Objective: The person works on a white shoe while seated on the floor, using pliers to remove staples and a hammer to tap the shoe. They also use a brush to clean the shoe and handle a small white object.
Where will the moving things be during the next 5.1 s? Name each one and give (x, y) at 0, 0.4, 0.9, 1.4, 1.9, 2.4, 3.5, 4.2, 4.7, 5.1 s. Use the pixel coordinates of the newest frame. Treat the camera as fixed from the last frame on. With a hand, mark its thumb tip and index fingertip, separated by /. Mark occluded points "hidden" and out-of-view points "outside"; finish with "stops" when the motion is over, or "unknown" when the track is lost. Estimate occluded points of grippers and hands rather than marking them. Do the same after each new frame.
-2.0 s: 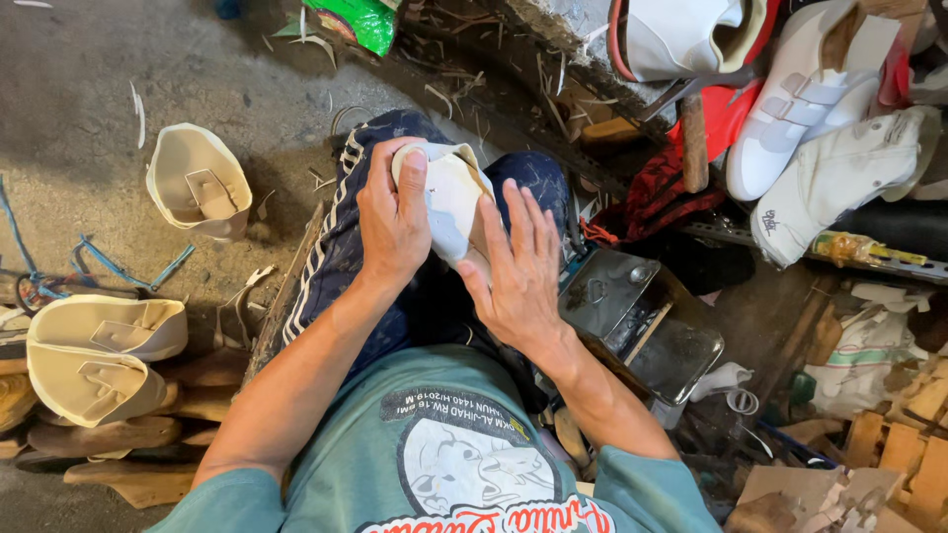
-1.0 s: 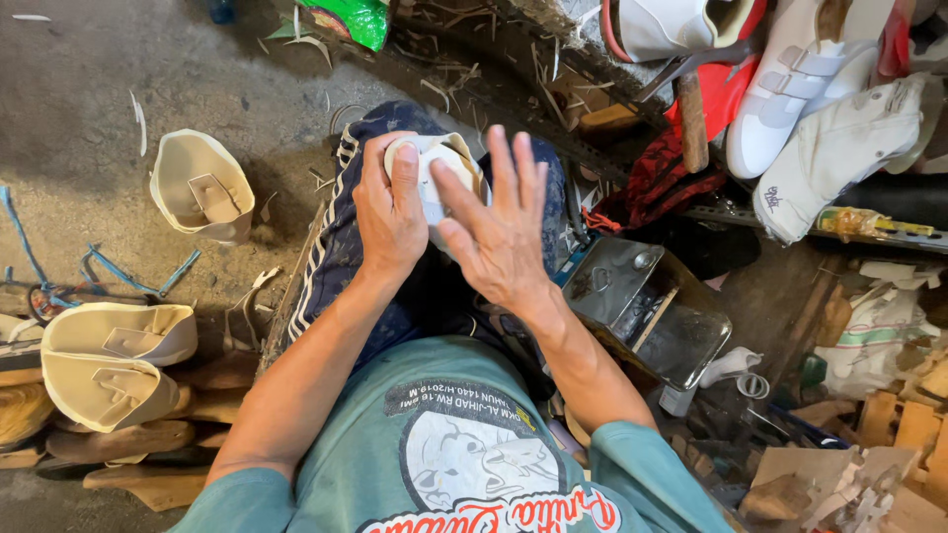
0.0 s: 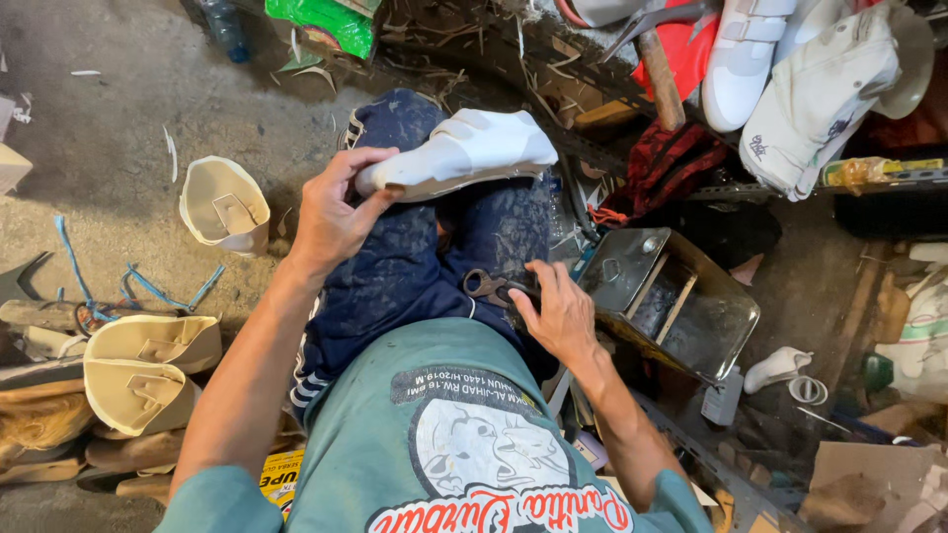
white velcro shoe: (462, 154) (477, 178) (452, 184) (438, 173) (447, 182) (452, 181) (465, 196) stops
metal pincer pliers: (512, 293) (549, 310) (527, 282) (593, 245) (484, 265) (483, 255) (490, 297) (493, 295) (486, 295) (483, 273)
left hand: (405, 197)/(388, 162) (415, 221)/(425, 201) (405, 213)/(395, 181) (388, 177)/(385, 160) (397, 201)/(400, 170) (409, 223)/(409, 188) (413, 254)/(434, 228) (413, 254)/(435, 224) (416, 258)/(439, 230) (416, 246)/(437, 213)
right hand: (514, 300)/(529, 274) (564, 309)/(532, 302) (514, 315)/(511, 292) (617, 242)/(572, 249) (482, 292)/(467, 301) (485, 278)/(488, 305) (492, 326)/(487, 332) (492, 321)/(486, 318) (488, 332)/(494, 335) (489, 310)/(500, 331)

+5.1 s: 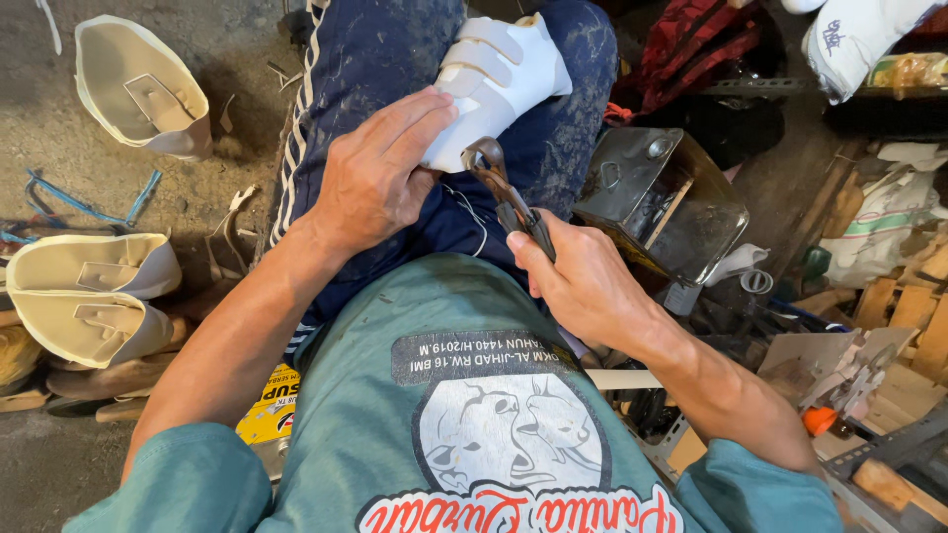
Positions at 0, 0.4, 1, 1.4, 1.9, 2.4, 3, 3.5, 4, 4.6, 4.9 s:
white velcro shoe: (493, 89) (503, 32) (506, 40) (503, 64) (497, 72) (496, 65) (498, 44) (484, 39) (478, 52) (488, 56) (506, 47)
metal pincer pliers: (507, 197) (505, 149) (514, 178) (522, 205) (523, 225) (518, 193) (512, 171) (500, 159) (495, 175) (501, 164) (508, 144)
left hand: (422, 162)/(454, 120) (443, 93)/(460, 49) (456, 115)/(472, 84) (457, 144)/(481, 121) (451, 164)/(466, 106) (444, 151)/(460, 85) (431, 126)/(457, 62) (435, 115)/(421, 57) (435, 143)/(441, 86) (444, 114)/(443, 68) (448, 114)/(445, 67)
right hand: (517, 245)/(526, 266) (516, 196)/(516, 203) (533, 207)/(515, 196) (528, 244)/(516, 224) (534, 259)/(519, 252) (527, 232)/(531, 265) (518, 206)/(505, 204) (512, 198)/(507, 210) (510, 203)/(516, 217) (518, 193)/(517, 191) (526, 179)/(515, 163)

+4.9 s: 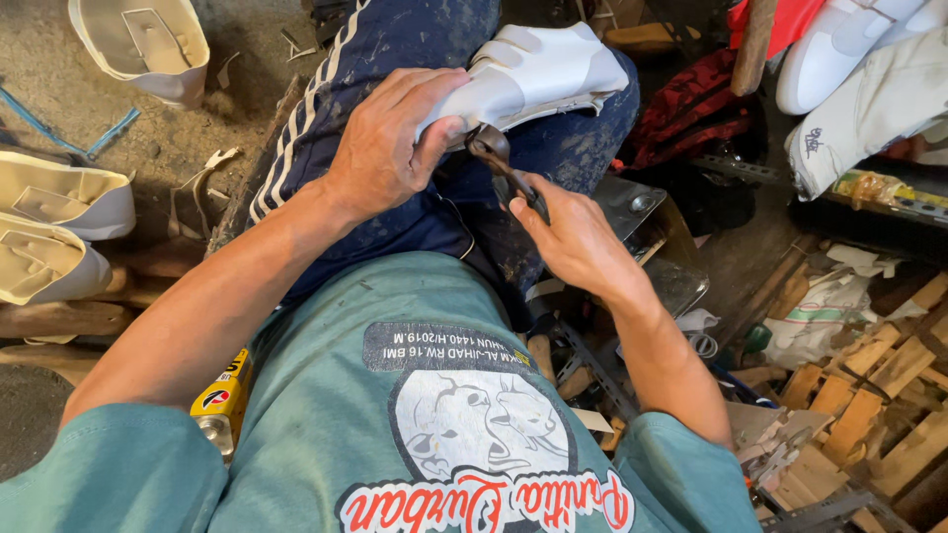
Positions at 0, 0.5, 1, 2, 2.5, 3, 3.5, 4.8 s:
white velcro shoe: (526, 81) (504, 102) (494, 104) (511, 109) (518, 105) (511, 104) (526, 103) (479, 146)
metal pincer pliers: (507, 172) (499, 212) (458, 237) (486, 190) (497, 199) (493, 201) (506, 206) (519, 271)
left hand: (457, 130)/(464, 85) (445, 131)/(452, 96) (440, 141)/(448, 103) (448, 137)/(461, 102) (451, 156)/(459, 119) (457, 150)/(460, 111) (466, 157)/(473, 111) (450, 147)/(446, 118)
right hand: (518, 209)/(509, 191) (480, 246)/(462, 222) (471, 238)/(447, 209) (506, 217)/(507, 227) (517, 231)/(519, 203) (524, 218)/(524, 185) (499, 228)/(510, 217) outside

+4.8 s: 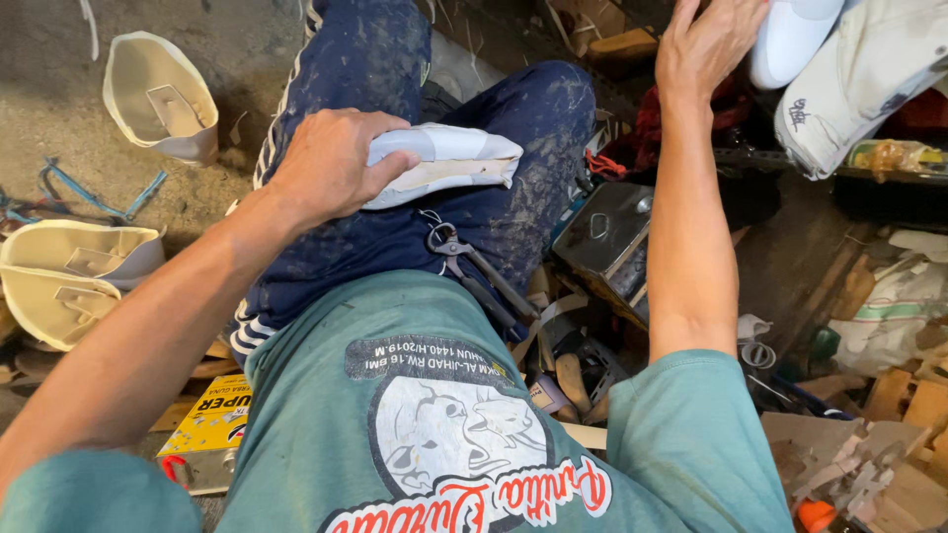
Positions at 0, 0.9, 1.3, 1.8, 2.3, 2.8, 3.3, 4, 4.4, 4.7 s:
white velcro shoe: (441, 160) (425, 156) (419, 159) (404, 137) (405, 120) (403, 116) (381, 157) stops
wooden-handled cobbler's hammer: hidden (449, 180) (445, 192) (539, 163) (485, 129) (488, 121) (529, 154) (440, 118) (481, 188) (507, 190)
left hand: (410, 164)/(408, 138) (382, 189)/(361, 111) (382, 191)/(355, 115) (385, 138)/(352, 91) (380, 98)/(357, 77) (368, 109)/(345, 86) (260, 77)/(331, 117) (261, 67)/(337, 110) (252, 67)/(332, 114) (245, 62)/(325, 115)
right hand: outside (455, 207)/(458, 197) (435, 208)/(446, 183) (528, 184)/(518, 186) (485, 158)/(490, 151) (441, 141)/(441, 139) (524, 188)/(518, 180) (436, 165)/(435, 146) (466, 220)/(470, 201) (496, 226)/(501, 228)

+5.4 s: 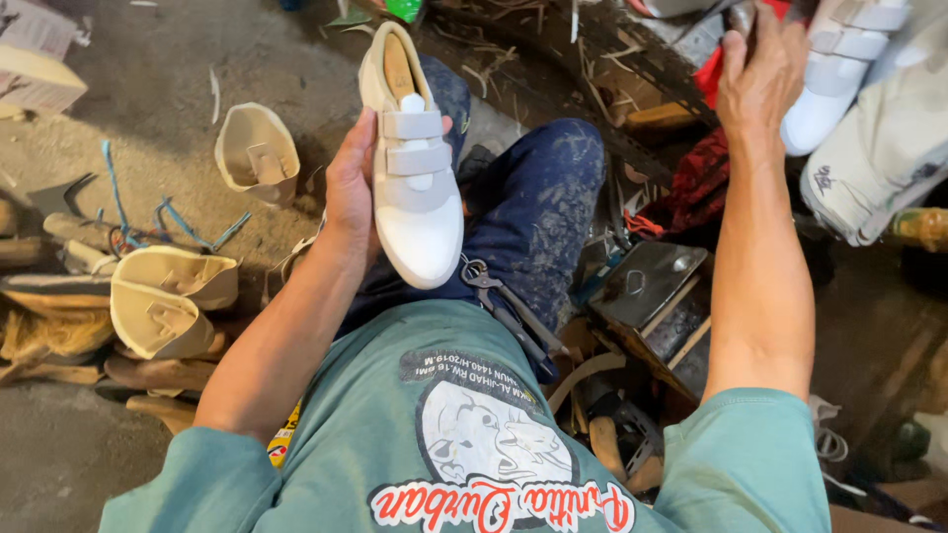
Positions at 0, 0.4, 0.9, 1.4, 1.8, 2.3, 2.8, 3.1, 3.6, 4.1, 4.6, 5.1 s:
white velcro shoe: (410, 160) (389, 155) (385, 144) (439, 177) (440, 179) (439, 171) (436, 121) (468, 134) (477, 140) (488, 142) stops
metal pincer pliers: (507, 308) (507, 308) (507, 308) (507, 308) (507, 308) (507, 308) (514, 303) (520, 250) (489, 209) (521, 224) (496, 219) (516, 233)
wooden-handled cobbler's hammer: (745, 27) (737, 66) stops
left hand: (369, 118)/(435, 117) (331, 114)/(403, 100) (372, 170)/(412, 126) (421, 184)/(476, 176) (416, 183)/(477, 177) (391, 170)/(466, 159) (408, 142)/(375, 79) (418, 161)/(437, 113) (427, 164)/(442, 131) (449, 184)/(459, 145) (436, 170)/(448, 135) (439, 174)/(448, 134)
right hand: (736, 29)/(758, 2) (616, 135)/(636, 101) (574, 160)/(582, 140) (582, 164)/(588, 144) (583, 163)/(589, 143) (577, 182)/(576, 165) (540, 327)/(532, 316) (501, 292)/(490, 280) (486, 244)/(459, 233) (524, 262)/(531, 241) (488, 255)/(461, 247) (513, 272)/(506, 261)

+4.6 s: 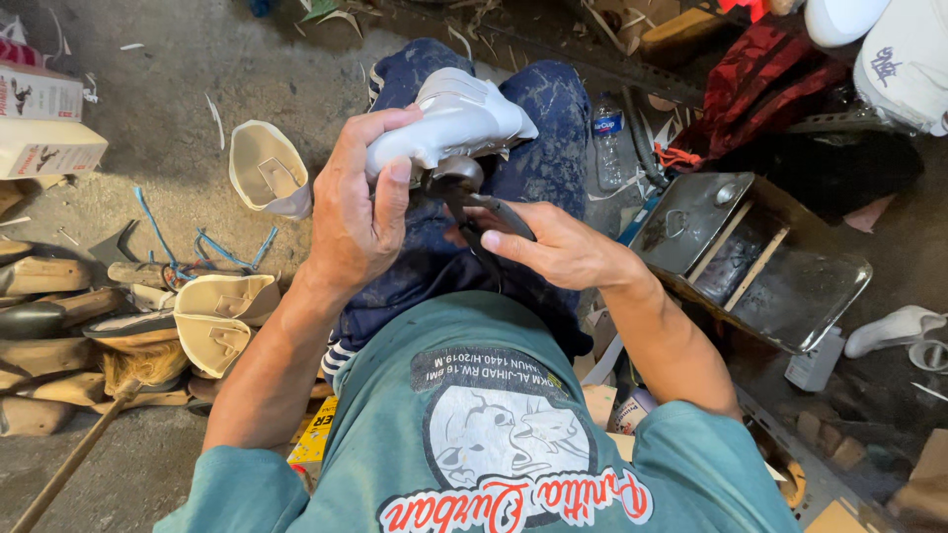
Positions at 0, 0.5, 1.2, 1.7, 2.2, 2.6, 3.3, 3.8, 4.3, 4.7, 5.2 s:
white velcro shoe: (452, 126) (455, 131) (446, 144) (438, 150) (458, 164) (455, 151) (451, 120) (458, 119) (466, 135) (458, 123) (462, 123)
metal pincer pliers: (477, 210) (506, 220) (501, 251) (453, 249) (484, 282) (474, 241) (471, 204) (479, 199) (496, 226) (491, 198) (488, 187)
left hand: (399, 173)/(408, 129) (402, 176)/(409, 127) (379, 158)/(402, 124) (415, 204)/(406, 153) (438, 224)/(432, 196) (434, 205)/(429, 166) (442, 176)/(422, 132) (440, 175)/(424, 123) (443, 196)/(436, 138) (439, 172)/(431, 123) (424, 178)/(431, 134)
right hand: (483, 245)/(456, 241) (516, 257)/(509, 244) (504, 282)/(492, 267) (453, 283)/(434, 256) (485, 309)/(480, 313) (481, 281)/(486, 303) (468, 236)/(468, 264) (480, 232)/(474, 234) (503, 250)/(507, 252) (498, 232)/(507, 230) (501, 228)/(514, 247)

